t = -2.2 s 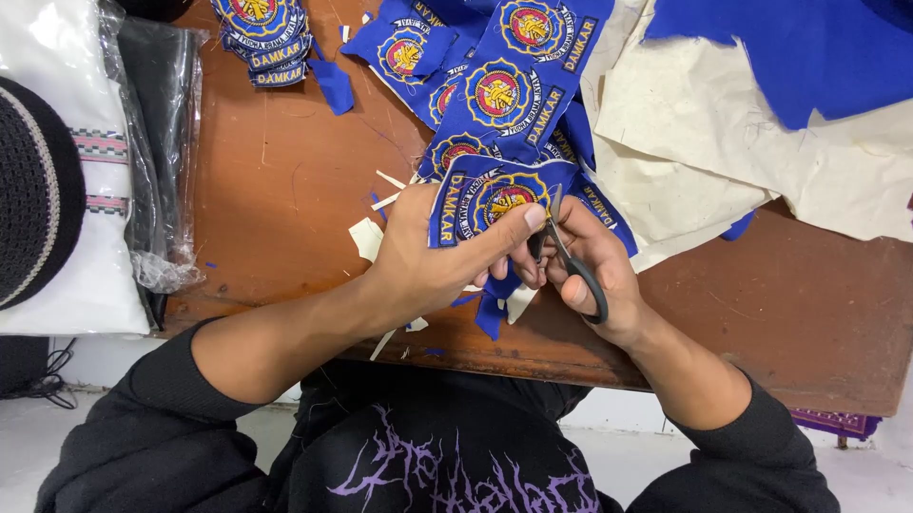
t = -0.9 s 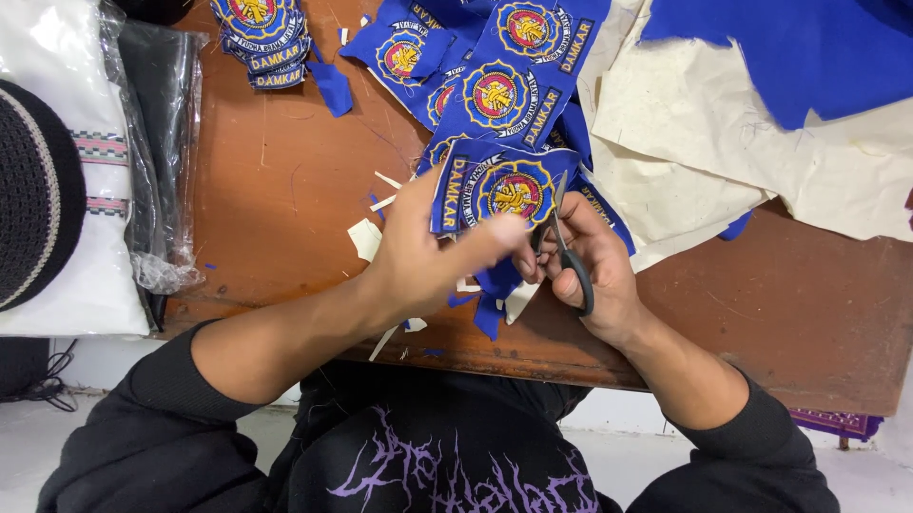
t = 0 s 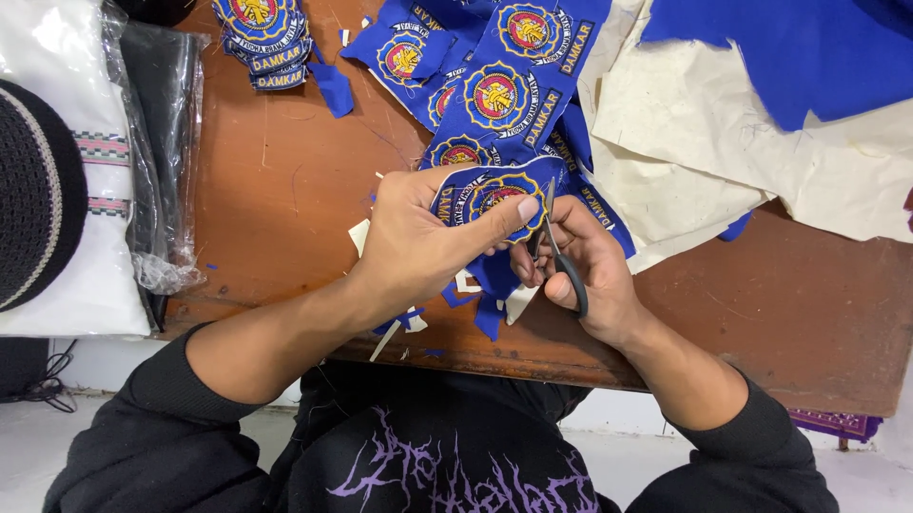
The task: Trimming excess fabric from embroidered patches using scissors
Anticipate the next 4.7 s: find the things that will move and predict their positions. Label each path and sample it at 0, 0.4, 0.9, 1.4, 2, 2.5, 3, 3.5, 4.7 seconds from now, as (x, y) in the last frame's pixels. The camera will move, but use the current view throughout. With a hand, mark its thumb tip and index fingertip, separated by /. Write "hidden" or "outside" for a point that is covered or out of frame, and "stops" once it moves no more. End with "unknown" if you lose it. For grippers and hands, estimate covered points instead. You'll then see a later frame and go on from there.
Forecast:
blue embroidered DAMKAR patch: (495, 200) (494, 201) (495, 202) (495, 203) (495, 202) (493, 202) (493, 203) (489, 179) (493, 188)
left hand: (531, 202)/(497, 241) (534, 203)/(514, 243) (534, 202)/(519, 229) (531, 201)/(520, 221) (529, 204)/(522, 217) (531, 201)/(516, 232) (530, 200)/(517, 229) (521, 191)/(506, 196) (525, 196)/(510, 224)

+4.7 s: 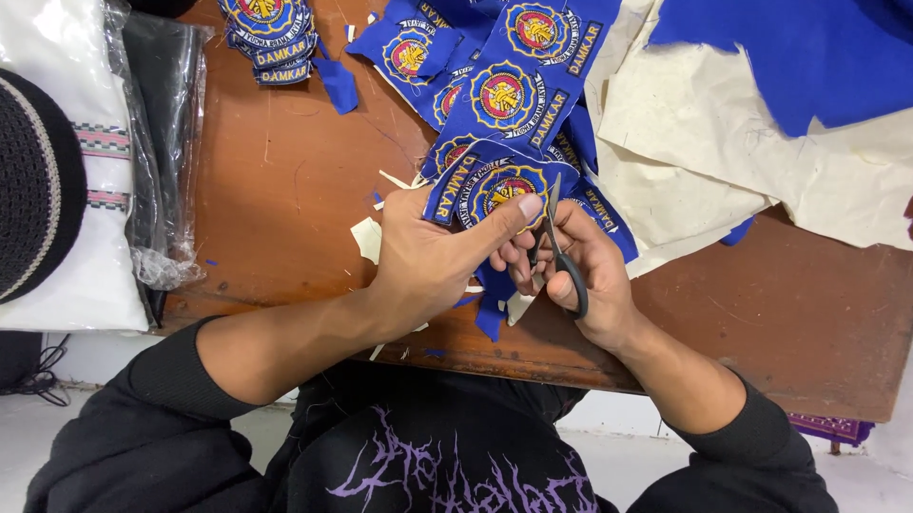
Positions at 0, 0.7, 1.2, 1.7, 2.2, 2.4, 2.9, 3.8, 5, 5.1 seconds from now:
left hand: (532, 198)/(516, 226) (535, 198)/(520, 244) (532, 198)/(518, 218) (530, 198)/(517, 222) (532, 201)/(521, 224) (532, 201)/(521, 228) (532, 202)/(523, 227) (536, 204)/(517, 240) (545, 219)/(524, 257) (543, 221)/(520, 250)
right hand: (555, 283)/(530, 243) (548, 283)/(536, 242) (547, 286)/(529, 240) (550, 286)/(528, 241) (552, 290)/(530, 237) (551, 289)/(529, 236) (552, 290)/(528, 234) (556, 290)/(532, 238) (587, 297)/(524, 229) (582, 297)/(523, 225)

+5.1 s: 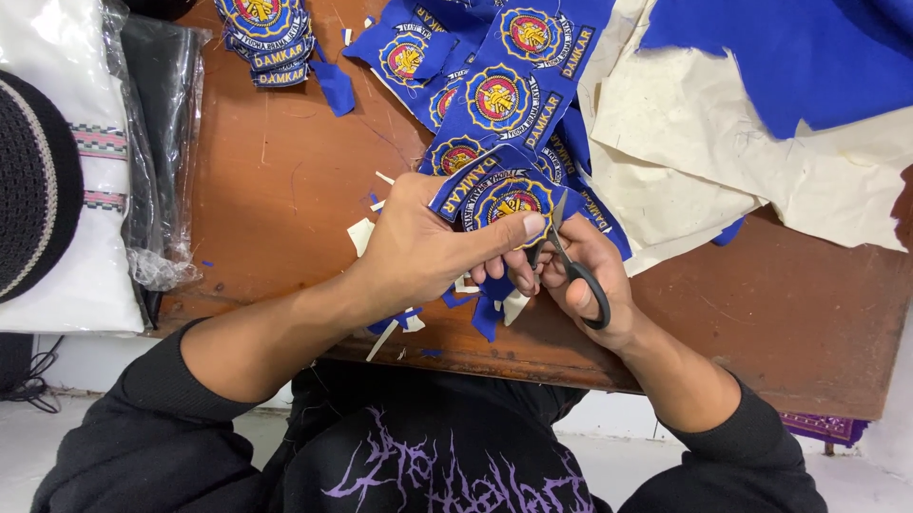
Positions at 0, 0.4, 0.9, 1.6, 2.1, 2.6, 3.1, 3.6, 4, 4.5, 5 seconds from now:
left hand: (538, 217)/(515, 247) (542, 214)/(519, 256) (539, 216)/(516, 255) (541, 215)/(518, 259) (528, 199)/(517, 214) (532, 202)/(516, 233) (530, 201)/(505, 231) (529, 199)/(510, 230) (529, 199)/(506, 232) (531, 202)/(509, 232) (534, 206)/(527, 238)
right hand: (577, 292)/(518, 224) (571, 290)/(525, 233) (569, 292)/(528, 234) (566, 289)/(521, 228) (565, 288)/(521, 226) stops

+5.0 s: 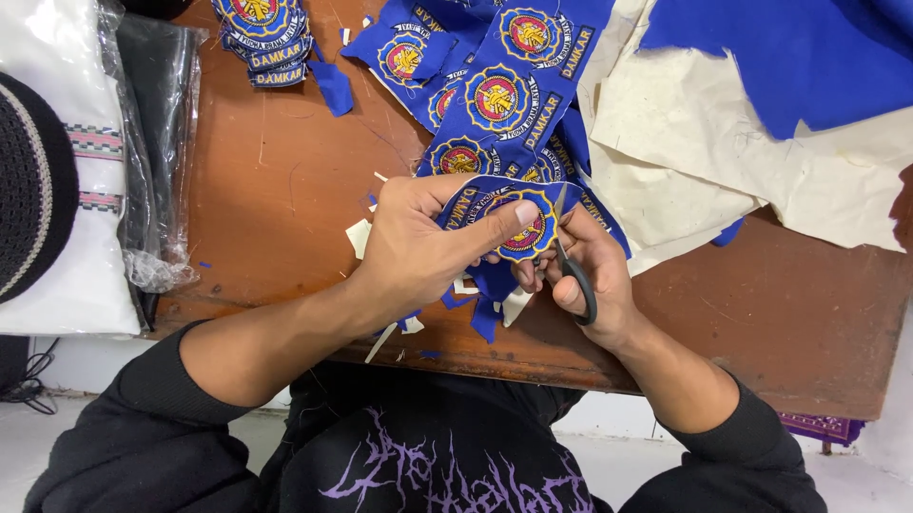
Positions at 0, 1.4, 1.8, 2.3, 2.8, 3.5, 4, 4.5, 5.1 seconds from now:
blue embroidered DAMKAR patch: (508, 215) (506, 215) (505, 214) (502, 210) (528, 190) (499, 202) (488, 198) (483, 201) (481, 202)
black-handled scissors: (562, 254) (560, 254) (560, 254) (556, 254) (577, 241) (555, 252) (548, 254) stops
left hand: (534, 208)/(527, 240) (533, 208)/(528, 239) (528, 207)/(519, 232) (527, 203)/(487, 232) (548, 238)/(537, 241) (531, 208)/(502, 240) (526, 206)/(493, 229) (525, 211)/(503, 232) (523, 210)/(485, 233)
right hand: (558, 288)/(521, 212) (557, 292)/(532, 229) (556, 294)/(532, 236) (553, 292)/(539, 246) (573, 275)/(551, 227) (552, 287)/(543, 246) (545, 290)/(534, 248) (542, 291)/(532, 252) (538, 293)/(524, 244)

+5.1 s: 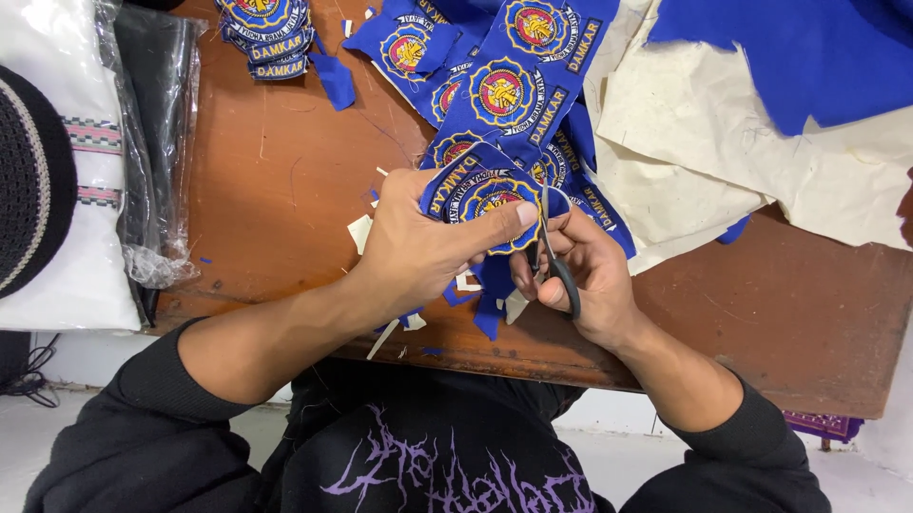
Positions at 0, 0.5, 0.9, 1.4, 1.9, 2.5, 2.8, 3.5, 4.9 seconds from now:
black-handled scissors: (549, 252) (545, 257) (544, 255) (542, 259) (543, 263) stops
left hand: (528, 207)/(490, 230) (523, 216)/(486, 235) (526, 212)/(475, 234) (521, 217)/(470, 239) (524, 224)/(479, 243) (524, 231)/(486, 244) (521, 231)/(483, 248) (536, 229)/(522, 261) (530, 227)/(514, 250)
right hand: (543, 291)/(528, 241) (542, 299)/(519, 233) (541, 299)/(526, 240) (539, 296)/(519, 242) (541, 304)/(514, 242) (552, 302)/(515, 241) (556, 307)/(516, 240) (560, 309)/(514, 218) (551, 309)/(511, 237)

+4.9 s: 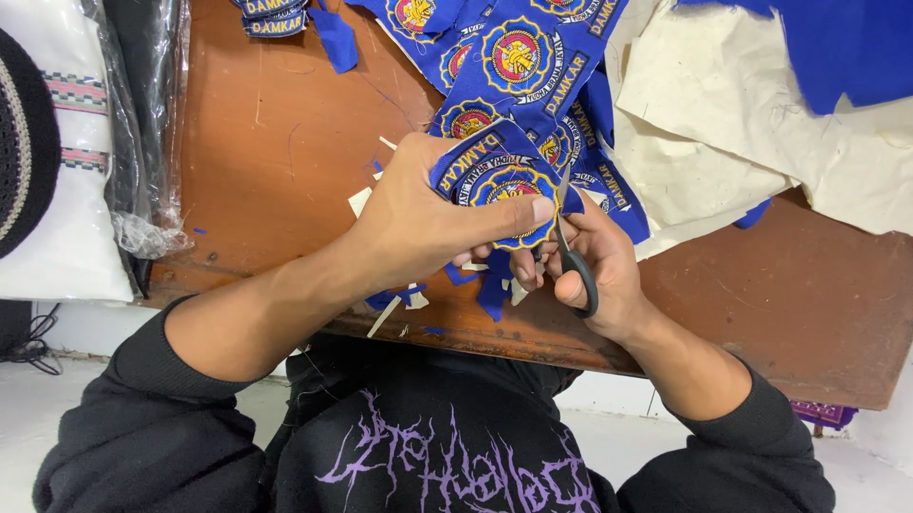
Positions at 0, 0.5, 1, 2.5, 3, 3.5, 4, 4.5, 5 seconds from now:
blue embroidered DAMKAR patch: (501, 185) (501, 188) (500, 203) (502, 206) (503, 205) (503, 205) (499, 204) (503, 216) (512, 222)
left hand: (546, 203)/(527, 227) (538, 188)/(524, 201) (536, 197)/(506, 219) (540, 196)/(494, 226) (542, 196)/(527, 219) (544, 197)/(532, 226) (540, 192)/(530, 192) (538, 199)/(530, 209) (547, 211)/(540, 218)
right hand: (564, 291)/(522, 214) (553, 283)/(530, 214) (565, 282)/(526, 206) (560, 290)/(548, 241) (567, 284)/(540, 235) (561, 285)/(536, 230) (550, 278)/(535, 230) (569, 279)/(522, 194) (570, 286)/(524, 211)

